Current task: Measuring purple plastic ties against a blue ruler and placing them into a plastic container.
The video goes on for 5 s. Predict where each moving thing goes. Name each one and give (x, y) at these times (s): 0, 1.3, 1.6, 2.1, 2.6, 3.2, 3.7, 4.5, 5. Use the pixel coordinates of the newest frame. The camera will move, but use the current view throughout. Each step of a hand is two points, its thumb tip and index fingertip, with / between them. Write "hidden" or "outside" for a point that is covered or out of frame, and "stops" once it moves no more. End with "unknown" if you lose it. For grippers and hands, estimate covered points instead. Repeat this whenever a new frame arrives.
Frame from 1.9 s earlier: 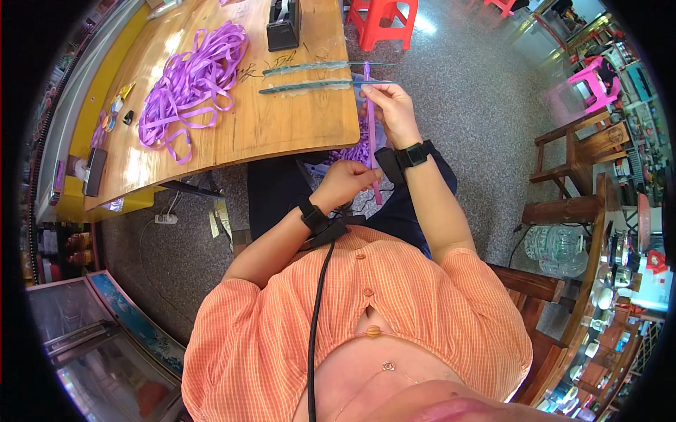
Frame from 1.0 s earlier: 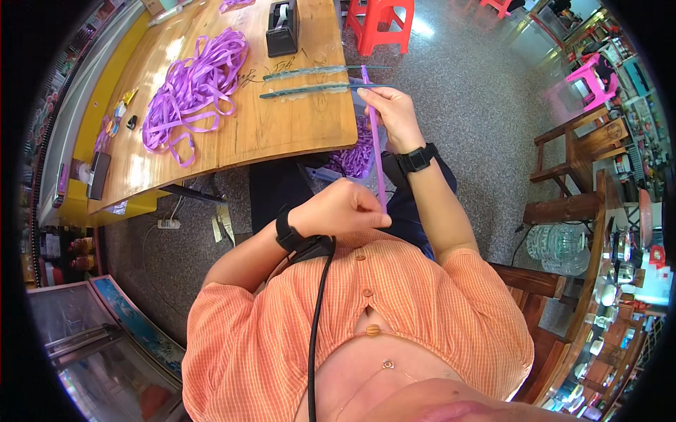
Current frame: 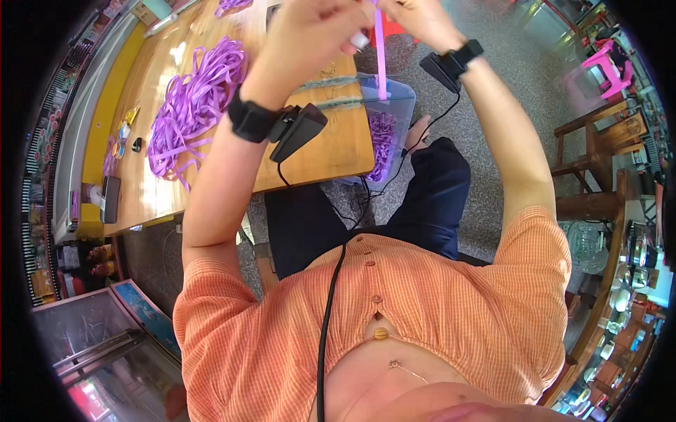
purple ribbon tie: (380, 42) (381, 89) (382, 92) (384, 121) (388, 124) (380, 71) (385, 90) (380, 90) (378, 86)
left hand: (359, 11)/(367, 8) (376, 72)/(372, 70) (376, 74)/(372, 72) (378, 74)/(373, 71) (376, 72)/(371, 71) (367, 65)/(366, 67) (377, 72)/(377, 69) (374, 71)/(371, 70) (381, 92)/(374, 109)
right hand: (379, 3)/outside (367, 124)/(364, 122) (364, 127)/(362, 125) (387, 167)/(385, 162) (400, 183)/(393, 174) (381, 40)/(374, 38) (381, 63)/(376, 62) (381, 108)/(374, 111) (383, 105)/(377, 109)

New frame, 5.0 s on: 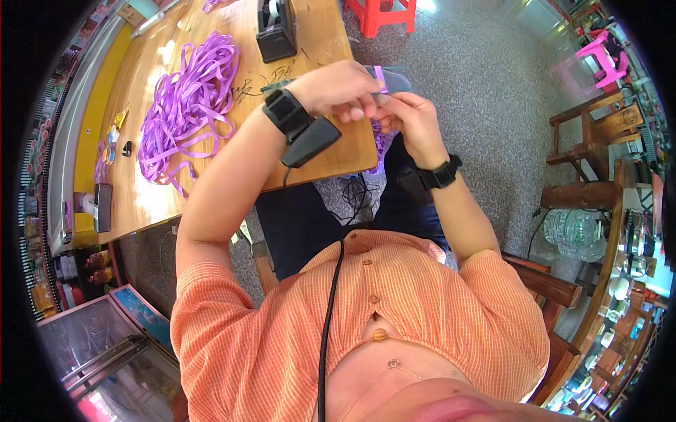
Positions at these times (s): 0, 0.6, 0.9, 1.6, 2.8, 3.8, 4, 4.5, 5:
piece of clear tape: hidden (279, 12) (281, 10) (284, 42) (383, 76) hidden hidden hidden hidden
left hand: (384, 86)/(376, 104) (383, 101)/(388, 119) (386, 103)/(392, 122) (399, 89)/(393, 116) (385, 96)/(383, 112) (385, 96)/(383, 108) (386, 95)/(383, 110) (381, 95)/(380, 109) (380, 95)/(380, 108)
right hand: (385, 100)/(378, 103) (283, 15)/(288, 22) (279, 16)/(285, 20) (285, 49)/(292, 56) (386, 77)/(398, 72) (383, 81)/(374, 81) (421, 78)/(404, 71) (386, 82)/(367, 85) (382, 83)/(360, 88)

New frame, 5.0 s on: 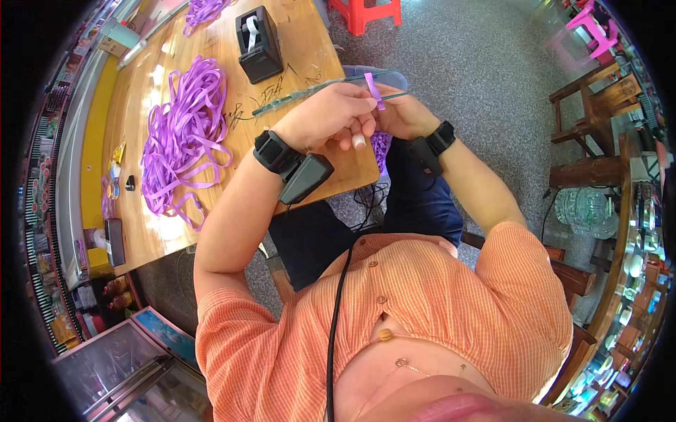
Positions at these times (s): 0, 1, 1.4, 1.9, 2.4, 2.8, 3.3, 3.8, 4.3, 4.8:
purple ribbon tie: (374, 91) (375, 91) (377, 91) (414, 84) (358, 99) (298, 122) (214, 165) (333, 161) (357, 134) (415, 115)
left hand: (373, 102)/(375, 114) (376, 101)/(377, 114) (377, 100)/(377, 114) (347, 97)/(355, 96) (197, 105)/(192, 110) (192, 105)/(193, 102) (294, 153)/(290, 151) (273, 166)/(278, 148) (311, 158)/(309, 153) (401, 121)/(406, 121)
right hand: (374, 86)/(353, 94) (384, 79)/(362, 91) (376, 80)/(353, 88) (421, 75)/(410, 78) (390, 95)/(398, 77) (434, 73)/(434, 53) (354, 160)/(344, 126) (370, 155)/(363, 142) (388, 152)/(384, 104) (422, 109)/(416, 94)

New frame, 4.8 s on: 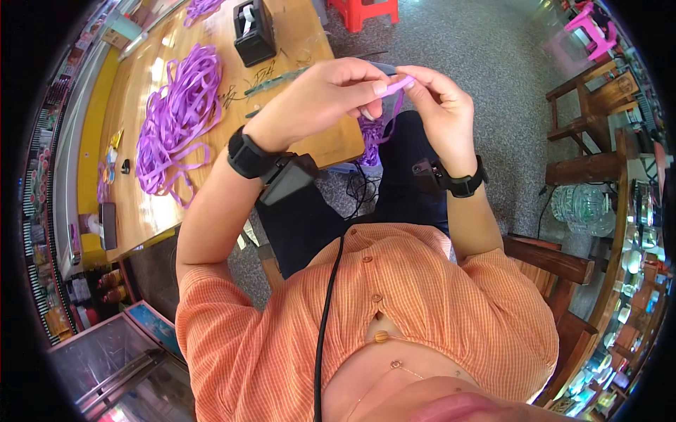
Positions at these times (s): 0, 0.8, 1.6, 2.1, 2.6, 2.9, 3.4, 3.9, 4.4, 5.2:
purple ribbon tie: (397, 89) (389, 76) (396, 88) (391, 86) (394, 115) (393, 118) (395, 81) (402, 82) (404, 79) (365, 71)
left hand: (382, 92)/(388, 95) (380, 61)/(394, 82) (380, 77)/(382, 99) (382, 69)/(383, 93) (384, 77)/(381, 85) (388, 81)/(376, 85) (379, 69)/(374, 86) (383, 66)/(382, 86) (397, 106)/(397, 101) (355, 62)/(359, 53)
right hand: (405, 85)/(399, 71) (390, 98)/(392, 55) (404, 91)/(402, 68) (399, 89)/(395, 77) (394, 85)/(391, 78) (396, 86)/(387, 83) (399, 95)/(402, 68) (399, 86)/(405, 61) (417, 67)/(411, 57) (373, 63)/(364, 56)

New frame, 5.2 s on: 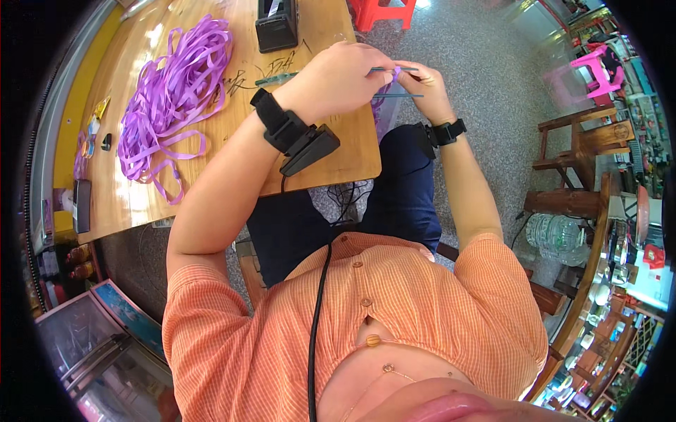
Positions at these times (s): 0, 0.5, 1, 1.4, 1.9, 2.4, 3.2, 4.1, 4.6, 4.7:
purple ribbon tie: (389, 84) (381, 78) (379, 120) (378, 135) (374, 135) (369, 134) (369, 137) (375, 114) stops
left hand: (389, 76)/(392, 67) (381, 82)/(390, 64) (384, 85)/(390, 63) (388, 224)/(393, 216) (377, 176)/(377, 173) (369, 200)/(365, 196) (373, 153)/(373, 148) (378, 160)/(370, 164) (376, 179)/(369, 175) (375, 179)/(368, 175)
right hand: (395, 76)/(387, 66) (372, 117)/(365, 112) (372, 171)/(365, 177) (371, 191)/(364, 194) (362, 196)/(360, 201) (365, 188)/(360, 190) (366, 199)/(364, 200) (380, 122)/(372, 113) (377, 149)/(377, 146) (376, 155)/(376, 153)

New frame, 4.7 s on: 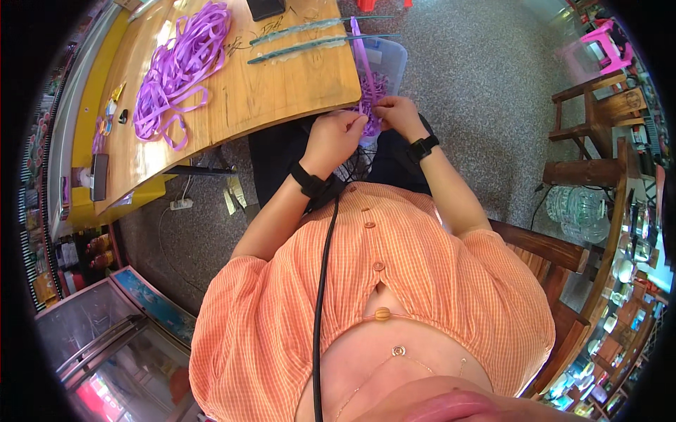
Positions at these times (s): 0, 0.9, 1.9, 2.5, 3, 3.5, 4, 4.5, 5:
purple ribbon tie: (365, 72) (365, 88) (371, 86) (373, 95) (378, 99) (375, 99) (381, 98) (387, 97) (408, 57)
left hand: (367, 121)/(362, 120) (373, 131)/(369, 129) (381, 137)/(376, 139) (384, 144)/(375, 152) (390, 178)/(381, 176) (387, 187)/(381, 182) (392, 190)/(385, 184) (404, 189)/(400, 182) (398, 65)/(408, 81)
right hand: (374, 110)/(375, 109) (376, 146)/(376, 148) (359, 36)/(356, 36) (360, 50)/(358, 53) (359, 50)/(361, 55) (363, 48)/(361, 52) (364, 57)/(361, 54) (368, 57)/(361, 53) (391, 60)/(372, 39)

